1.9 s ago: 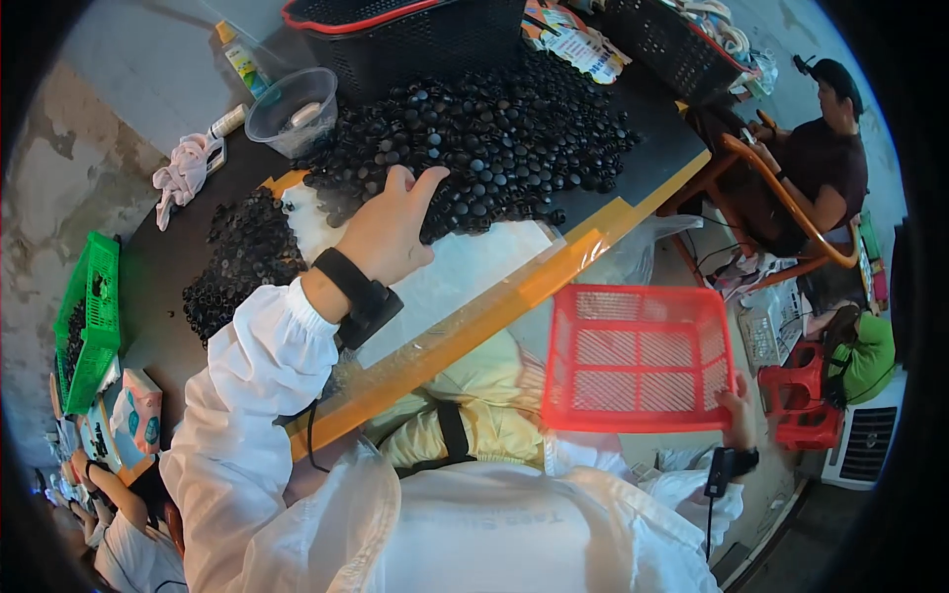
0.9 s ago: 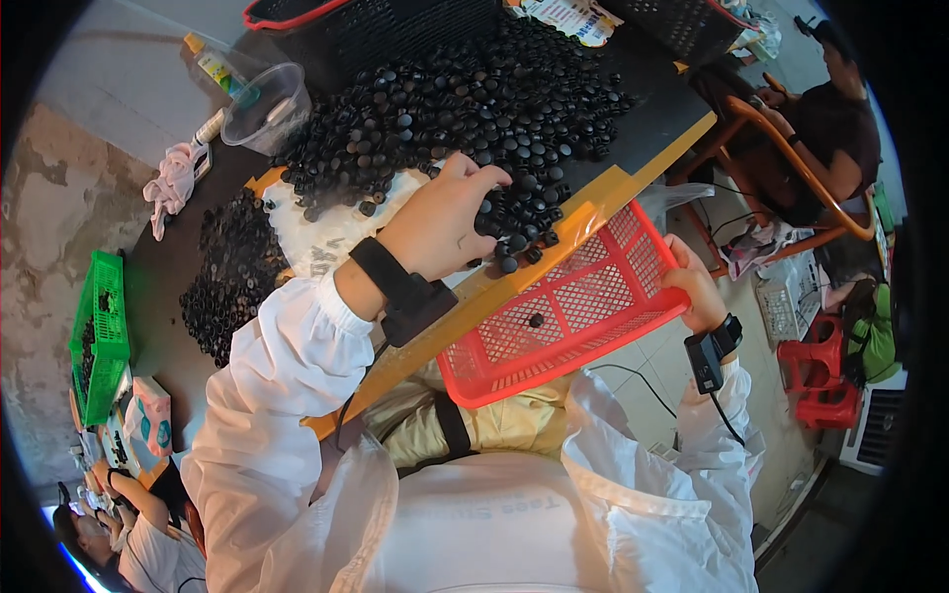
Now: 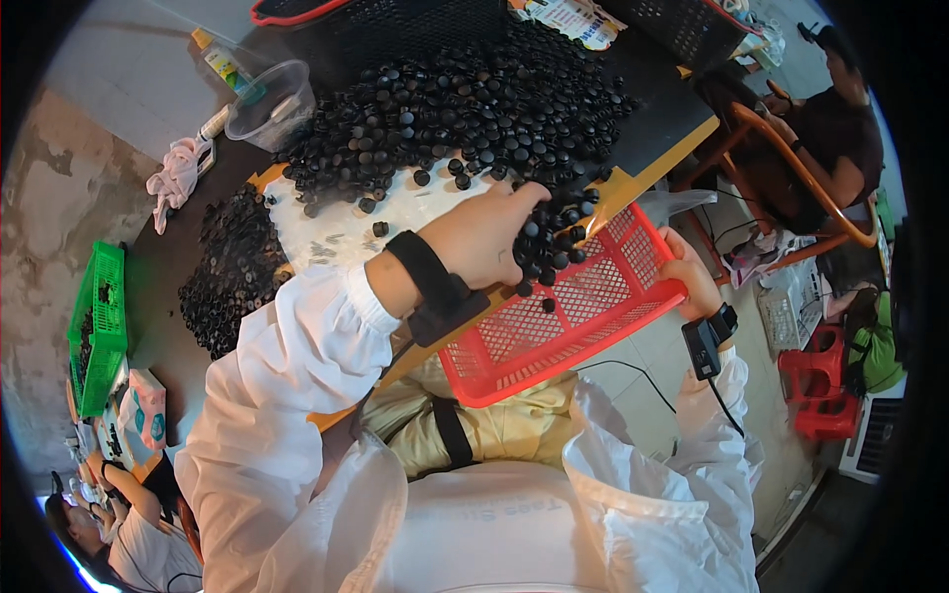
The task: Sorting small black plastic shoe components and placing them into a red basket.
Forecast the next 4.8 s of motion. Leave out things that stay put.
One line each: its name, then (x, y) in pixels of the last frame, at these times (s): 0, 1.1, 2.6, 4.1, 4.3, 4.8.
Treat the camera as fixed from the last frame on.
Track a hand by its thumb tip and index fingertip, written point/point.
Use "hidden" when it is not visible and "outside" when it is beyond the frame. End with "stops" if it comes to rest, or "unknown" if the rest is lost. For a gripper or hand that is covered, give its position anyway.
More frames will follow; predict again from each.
red plastic basket: (558, 305) (575, 282) (564, 279) (584, 278) (579, 276) (580, 265)
bunch of small black plastic components: (549, 230) (618, 219) (568, 183) (576, 95) (605, 208) (578, 177)
left hand: (516, 274)/(541, 199) (625, 264)/(637, 207) (575, 157)/(562, 145) (676, 178)/(704, 179) (649, 192)/(672, 195) (625, 119)/(644, 101)
right hand: (658, 274)/(653, 247) (667, 241)/(655, 214) (658, 239)/(650, 213) (659, 218)/(658, 201) (660, 220)/(646, 197) (668, 224)/(653, 202)

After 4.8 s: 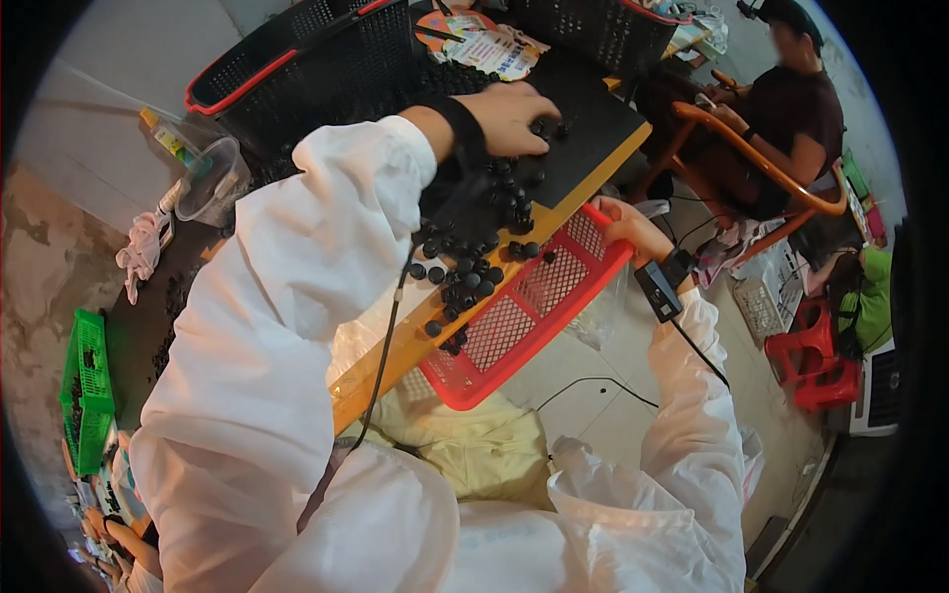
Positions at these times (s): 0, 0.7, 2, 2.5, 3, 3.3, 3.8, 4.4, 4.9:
red plastic basket: (519, 299) (513, 302) (507, 312) (504, 311) (502, 309) (505, 311) (503, 310) (498, 314) (510, 306)
bunch of small black plastic components: (497, 215) (501, 249) (481, 273) (469, 304) (466, 301) (469, 300) (483, 303) (481, 320) (497, 310)
left hand: (538, 145)/(559, 121) (551, 226)/(553, 217) (439, 293)/(475, 223) (315, 277)/(353, 207) (332, 308)/(348, 235) (353, 286)/(368, 225) (443, 315)/(480, 267) (421, 232)/(458, 149) (458, 275)/(514, 233)
right hand: (605, 242)/(588, 223) (604, 245)/(594, 225) (594, 253)/(580, 231) (596, 253)/(578, 228) (597, 253)/(576, 226) (597, 253)/(575, 227) (590, 249)/(567, 220) (590, 262)/(574, 237) (606, 265)/(594, 237)

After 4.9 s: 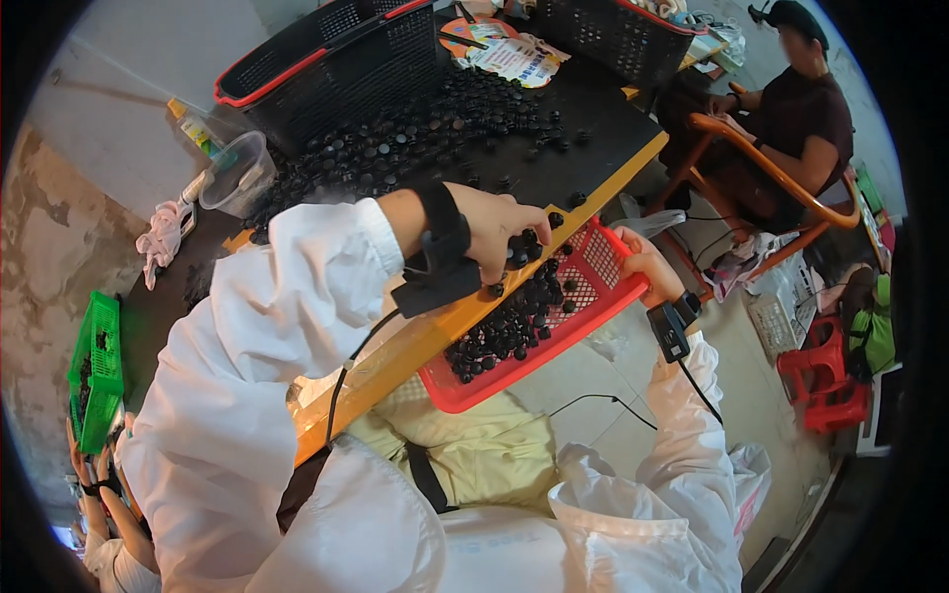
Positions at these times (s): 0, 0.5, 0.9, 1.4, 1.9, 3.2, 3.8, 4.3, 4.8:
red plastic basket: (526, 311) (543, 299) (540, 298) (527, 311) (518, 315) (500, 332) (499, 337) (473, 358) (475, 358)
bunch of small black plastic components: (513, 314) (524, 311) (520, 309) (512, 321) (505, 333) (314, 208) (353, 215) (372, 220) (399, 230)
left hand: (477, 276)/(533, 238) (551, 225)/(583, 209) (436, 277)/(491, 205) (528, 282)/(555, 241) (493, 303)/(495, 262) (282, 271)/(266, 201) (321, 256)/(306, 190) (338, 256)/(326, 186) (363, 265)/(364, 194)
right hand: (622, 273)/(611, 245) (636, 259)/(625, 235) (637, 262)/(625, 236) (624, 271)/(612, 243) (617, 283)/(606, 254) (603, 282)/(585, 251) (600, 285)/(582, 254) (575, 305)/(555, 272) (577, 303)/(556, 270)

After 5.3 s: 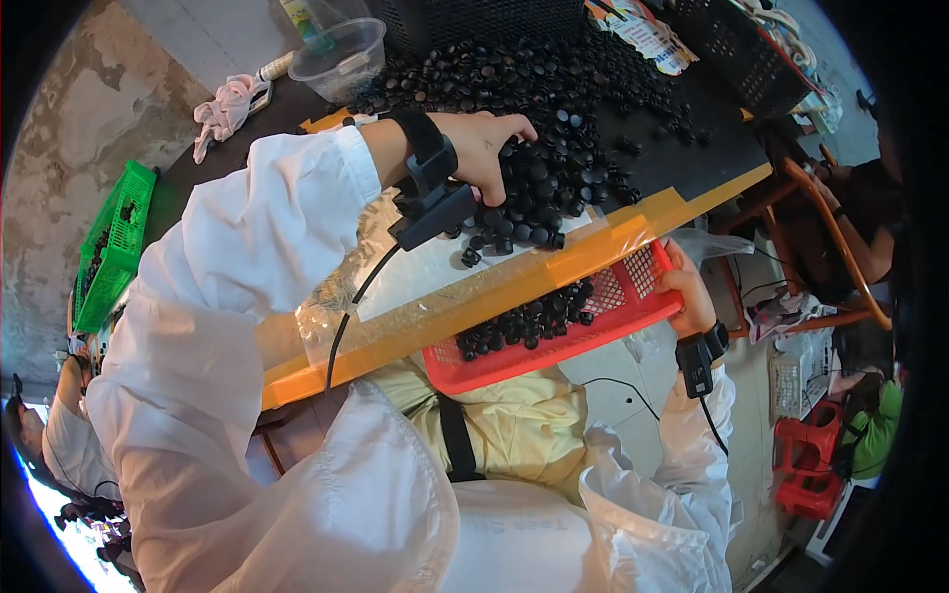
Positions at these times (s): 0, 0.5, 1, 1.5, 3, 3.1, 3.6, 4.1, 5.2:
red plastic basket: (547, 310) (550, 309) (555, 307) (557, 306) (575, 298) (573, 298) (578, 292) stops
bunch of small black plastic components: (541, 185) (581, 230) (580, 227) (578, 214) (568, 233) (565, 233) (593, 237) (570, 239) (529, 242)
left hand: (488, 200)/(530, 139) (527, 244)/(584, 190) (525, 190)/(588, 142) (534, 156)/(589, 115) (572, 115)/(616, 88) (579, 125)/(625, 103) (613, 176)/(665, 202) (591, 161)/(659, 169) (425, 239)/(487, 186)
right hand: (661, 285)/(647, 247) (664, 279)/(646, 236) (666, 276)/(646, 228) (661, 278)/(643, 227) (676, 251)/(658, 216) (674, 255)/(652, 217) (670, 252)/(666, 228) (673, 243)/(659, 220) (686, 250)/(664, 214)

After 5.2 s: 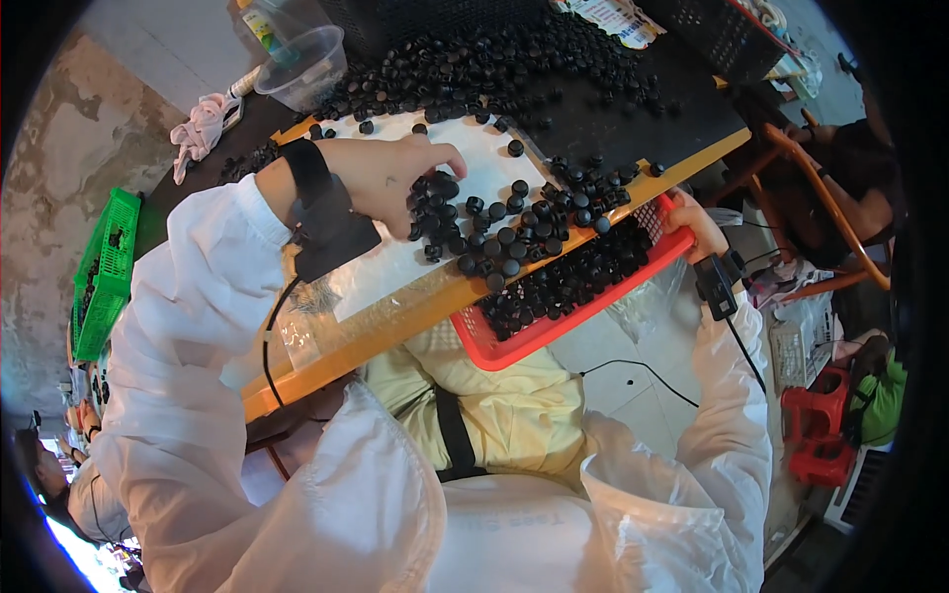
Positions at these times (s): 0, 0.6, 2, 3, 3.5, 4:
red plastic basket: (565, 276) (553, 290) (578, 281) (592, 275) (619, 262) (627, 270)
bunch of small black plastic components: (504, 230) (538, 245) (587, 274) (592, 275) (616, 263) (622, 269)
left hand: (397, 237)/(456, 178) (479, 257)/(522, 197) (600, 215)/(657, 195) (590, 230)/(605, 138) (596, 228)/(596, 149) (605, 227)/(632, 168)
right hand: (669, 224)/(644, 190) (658, 237)/(628, 196) (676, 230)/(657, 201) (694, 216)/(662, 187) (709, 214)/(688, 184) (722, 241)/(707, 213)

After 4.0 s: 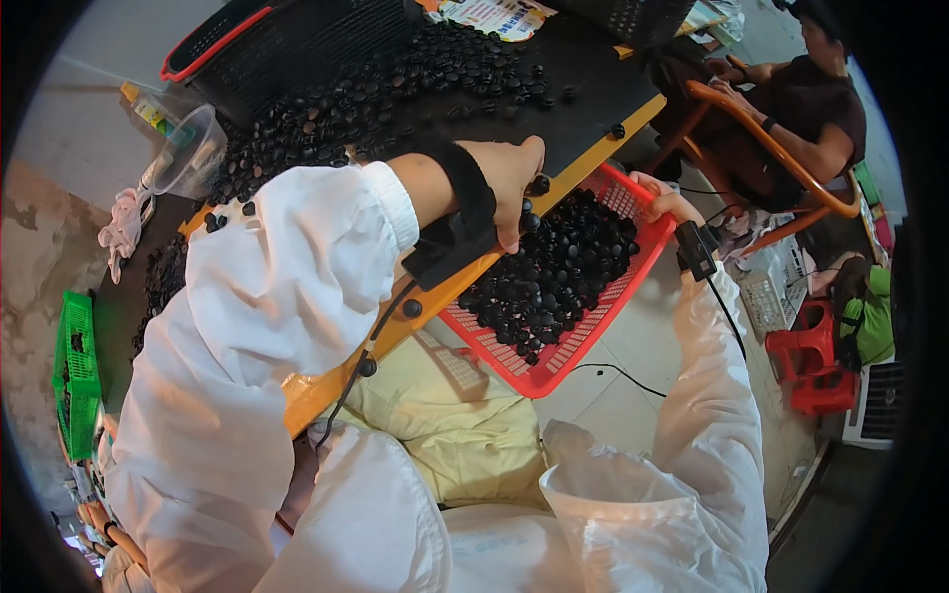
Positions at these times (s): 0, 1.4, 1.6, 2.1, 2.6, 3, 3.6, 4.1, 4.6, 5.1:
red plastic basket: (556, 274) (557, 247) (554, 255) (474, 325) (473, 337) (478, 314) (468, 333) (512, 388) (594, 423) (451, 263)
bunch of small black plastic components: (550, 274) (552, 250) (550, 256) (468, 322) (470, 340) (478, 326) (472, 339) (504, 385) (582, 412) (446, 260)
left hand: (507, 246)/(529, 172) (577, 146)/(609, 152) (476, 106)/(530, 90) (339, 340)/(369, 243) (448, 343)/(487, 290) (283, 279)/(276, 235) (453, 338)/(454, 305) (409, 496)/(416, 481) (458, 566)/(462, 559) (337, 412)/(343, 409)
right hand: (654, 218)/(632, 192) (666, 207)/(642, 179) (668, 217)/(644, 185) (598, 265)/(572, 227) (602, 302)/(581, 259) (611, 304)/(592, 261) (600, 329)/(579, 281) (659, 409)/(647, 352) (748, 414)/(736, 353) (650, 258)/(634, 210)

